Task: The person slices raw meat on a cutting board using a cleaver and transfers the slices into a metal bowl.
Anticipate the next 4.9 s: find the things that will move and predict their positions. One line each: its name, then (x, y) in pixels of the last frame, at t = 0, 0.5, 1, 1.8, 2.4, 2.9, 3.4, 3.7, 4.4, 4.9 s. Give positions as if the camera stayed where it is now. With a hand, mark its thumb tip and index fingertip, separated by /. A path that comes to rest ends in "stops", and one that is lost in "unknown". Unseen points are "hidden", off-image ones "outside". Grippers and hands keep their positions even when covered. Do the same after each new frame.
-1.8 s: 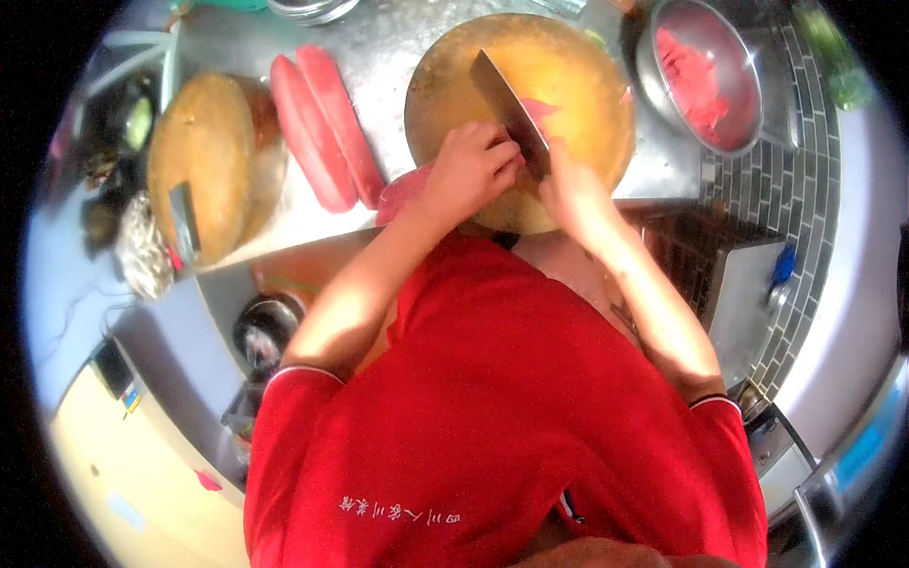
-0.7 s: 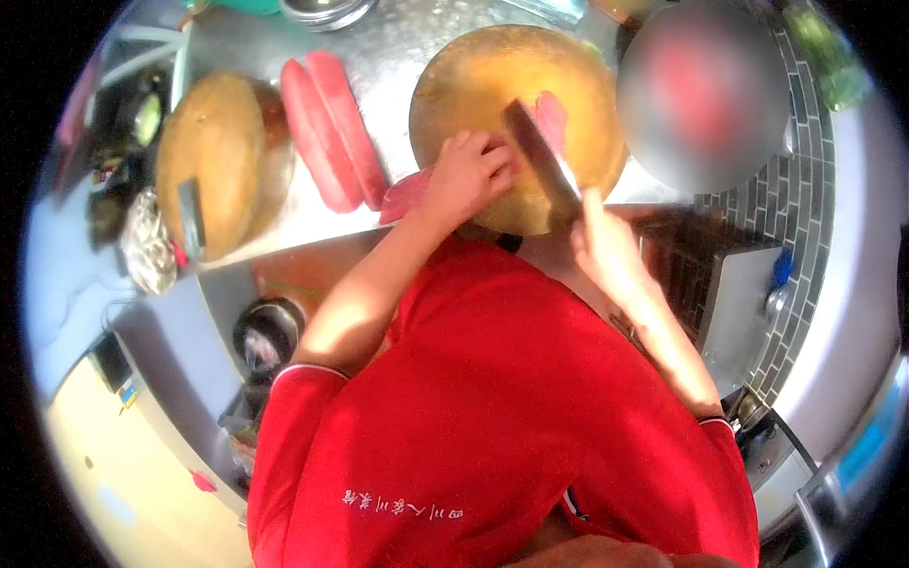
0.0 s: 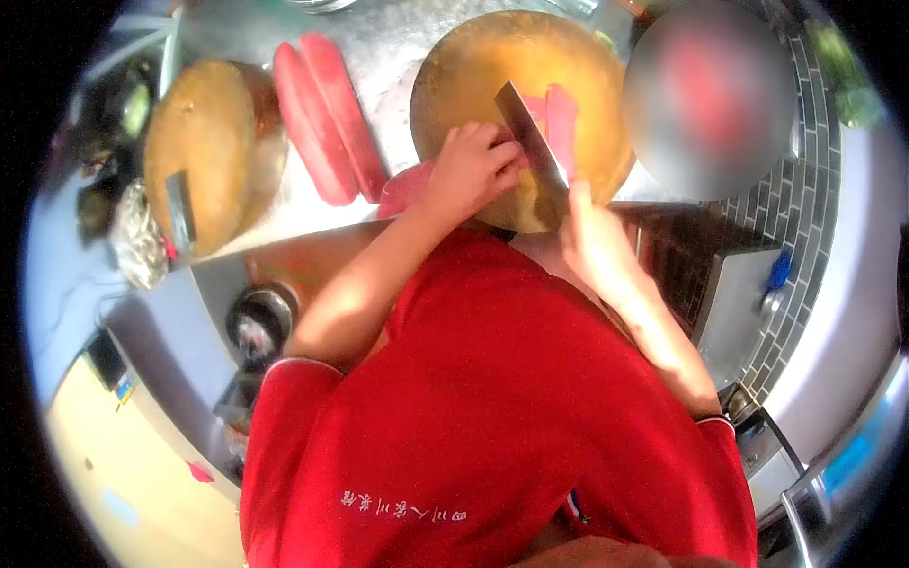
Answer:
steel cleaver with wooden handle: (534, 139) (506, 102) (503, 108) (538, 157) (553, 105) (537, 169) (540, 168) (499, 111) (513, 111) (649, 183)
pile of raw meat slices: (557, 121) (557, 121) (557, 121) (557, 121) (575, 112) (577, 126) stops
left hand: (513, 168)/(513, 156) (514, 169)/(515, 156) (510, 167)/(507, 158) (513, 166)/(511, 157) (512, 169)/(508, 159) (508, 166)/(506, 155) (508, 167)/(505, 159) (506, 164)/(502, 156) (507, 163)/(506, 152) (537, 101)/(533, 92)
right hand: (571, 222)/(573, 191) (546, 174)/(550, 136) (542, 182)/(542, 155) (581, 242)/(581, 213) (580, 171)/(587, 143) (574, 246)/(576, 221) (581, 249)/(582, 220) (537, 180)/(538, 158) (546, 174)/(548, 147) (643, 218)/(647, 205)

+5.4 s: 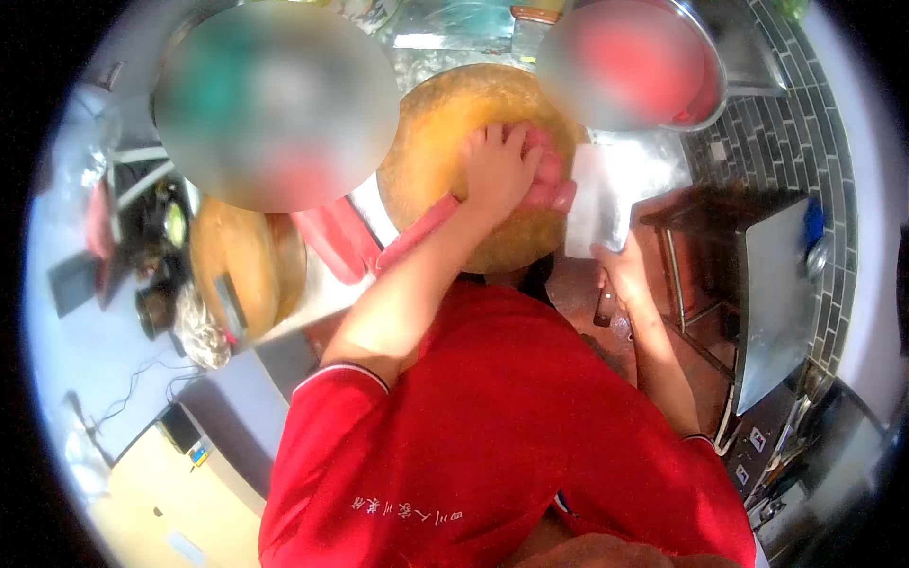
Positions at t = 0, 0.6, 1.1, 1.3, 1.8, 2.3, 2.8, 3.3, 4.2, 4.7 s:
steel cleaver with wooden handle: (598, 202) (575, 120) (744, 160) (717, 220) (544, 205) (545, 204) (510, 157) (504, 175) (497, 162) (465, 140)
tapered strip of raw meat: (416, 234) (416, 234) (416, 234) (416, 234) (431, 207) (472, 142) (462, 186) (465, 198) stops
pile of raw meat slices: (544, 170) (559, 128) (652, 46) (662, 64) hidden hidden hidden hidden hidden hidden
left hand: (536, 151)/(523, 129) (568, 135)/(547, 92) (652, 15)/(638, 4) (601, 9)/(595, 4) (452, 242)/(433, 206) (454, 201)/(439, 154) (485, 189)/(489, 170) stops
right hand: (593, 246)/(600, 229) (564, 206)/(567, 171) (724, 223)/(730, 197) (701, 277)/(708, 253) (578, 259)/(574, 230) (570, 263)/(576, 236) (556, 216)/(558, 196) (563, 239)/(561, 221) (556, 232)/(552, 206) (522, 191)/(517, 169)

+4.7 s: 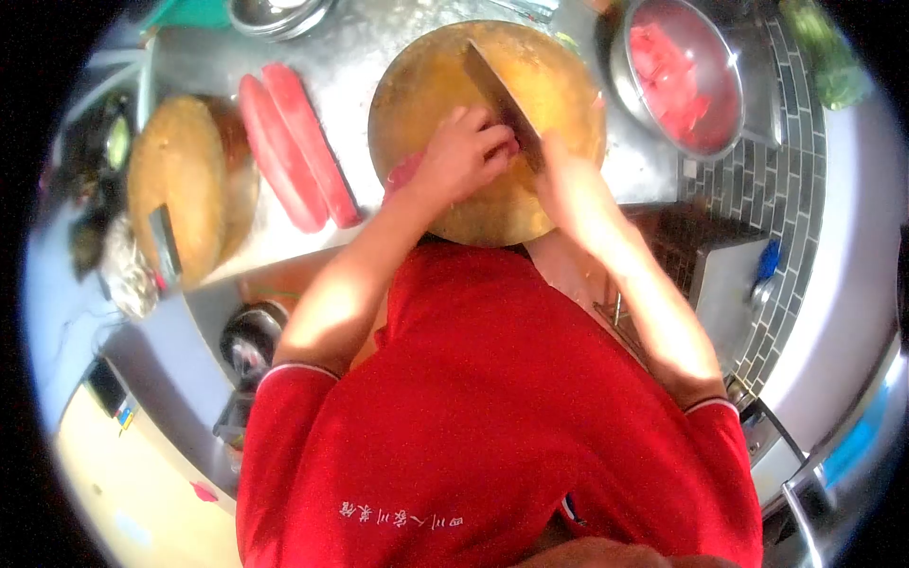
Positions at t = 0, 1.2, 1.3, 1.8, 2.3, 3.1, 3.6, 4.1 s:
steel cleaver with wooden handle: (503, 102) (539, 159) (514, 118) (536, 156) (523, 137) (490, 103) (516, 140) (488, 104)
tapered strip of raw meat: (452, 158) (443, 158) (439, 158) (443, 161) (442, 162) (438, 163) (441, 164) (434, 166)
right hand: (549, 175)/(552, 151) (579, 244)/(585, 219) (549, 198)/(555, 170) (579, 235)/(581, 211) (570, 229)/(570, 189) (535, 189)/(536, 155) (569, 226)/(570, 202) (532, 171)/(536, 142)

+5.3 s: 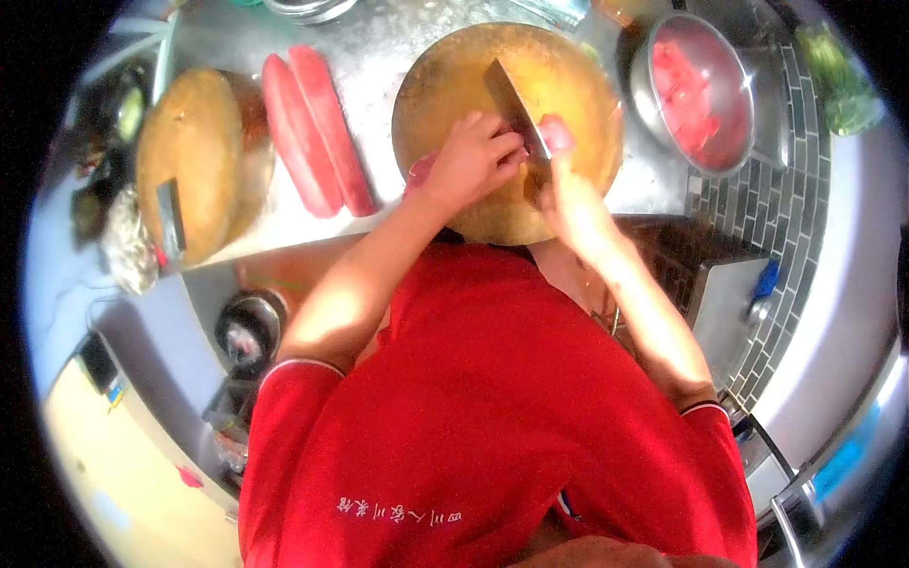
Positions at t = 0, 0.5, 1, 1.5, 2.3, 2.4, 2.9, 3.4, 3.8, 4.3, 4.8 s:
steel cleaver with wooden handle: (518, 114) (513, 112) (518, 121) (550, 123) (556, 139) (556, 139) (556, 139) (556, 139) (549, 129) (536, 142) (535, 166)
left hand: (519, 157)/(516, 149) (515, 155)/(515, 148) (515, 160)/(514, 152) (529, 165)/(533, 157) (533, 310)/(541, 302) (531, 317)/(536, 310) (522, 300)/(525, 294) (534, 257)/(539, 249) (516, 174)/(518, 163) (511, 165)/(514, 153) (509, 166)/(519, 152)
right hand: (551, 191)/(558, 171) (549, 185)/(552, 158) (544, 190)/(554, 170) (570, 166)/(576, 156) (643, 267)/(649, 253) (629, 292)/(633, 284) (578, 338)/(581, 331) (646, 282)/(651, 272) (595, 197)/(605, 174) (561, 225)/(573, 207) (582, 248)/(584, 239)

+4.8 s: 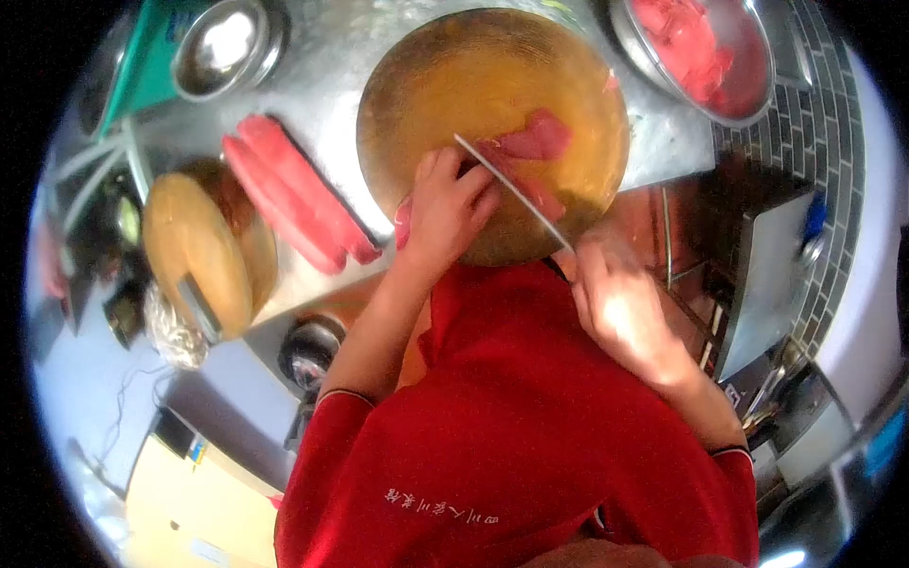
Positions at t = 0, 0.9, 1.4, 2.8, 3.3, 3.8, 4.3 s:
steel cleaver with wooden handle: (511, 192) (529, 197) (516, 190) (517, 138) (514, 172) (528, 191) (479, 137)
right hand: (588, 274)/(588, 265) (598, 279)/(596, 261) (582, 263)/(584, 249) (578, 227)/(581, 207) (568, 258)/(570, 238) (586, 281)/(591, 259) (544, 216)/(547, 195)

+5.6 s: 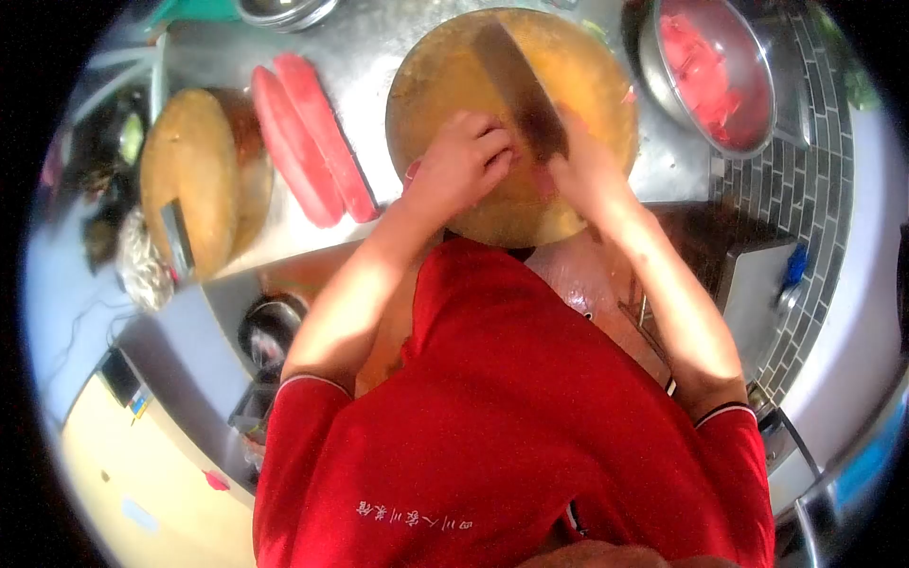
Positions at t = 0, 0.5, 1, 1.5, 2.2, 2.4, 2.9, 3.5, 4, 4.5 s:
steel cleaver with wooden handle: (521, 92) (530, 150) (543, 163) (518, 133) (539, 103) (570, 105) (643, 154) (617, 138) (692, 119) (818, 183)
pile of raw meat slices: (570, 124) (570, 124) (570, 124) (570, 124) (570, 124) (570, 124) (555, 128) (566, 129) (647, 94) (724, 86)
left hand: (512, 156)/(514, 143) (508, 160)/(509, 144) (509, 161)/(509, 146) (501, 162)/(503, 152) (503, 158)/(503, 148) (505, 155)/(507, 143) (581, 170)/(581, 138) (611, 141)/(606, 112) (691, 128)/(696, 93) (764, 122)/(763, 103)
right hand: (563, 153)/(563, 120) (572, 243)/(576, 209) (590, 262)/(596, 235) (568, 226)/(572, 198) (568, 170)/(571, 134) (595, 179)/(600, 149) (656, 208)/(656, 195) (627, 199)/(622, 177) (684, 206)/(688, 189) (792, 227)/(798, 219)

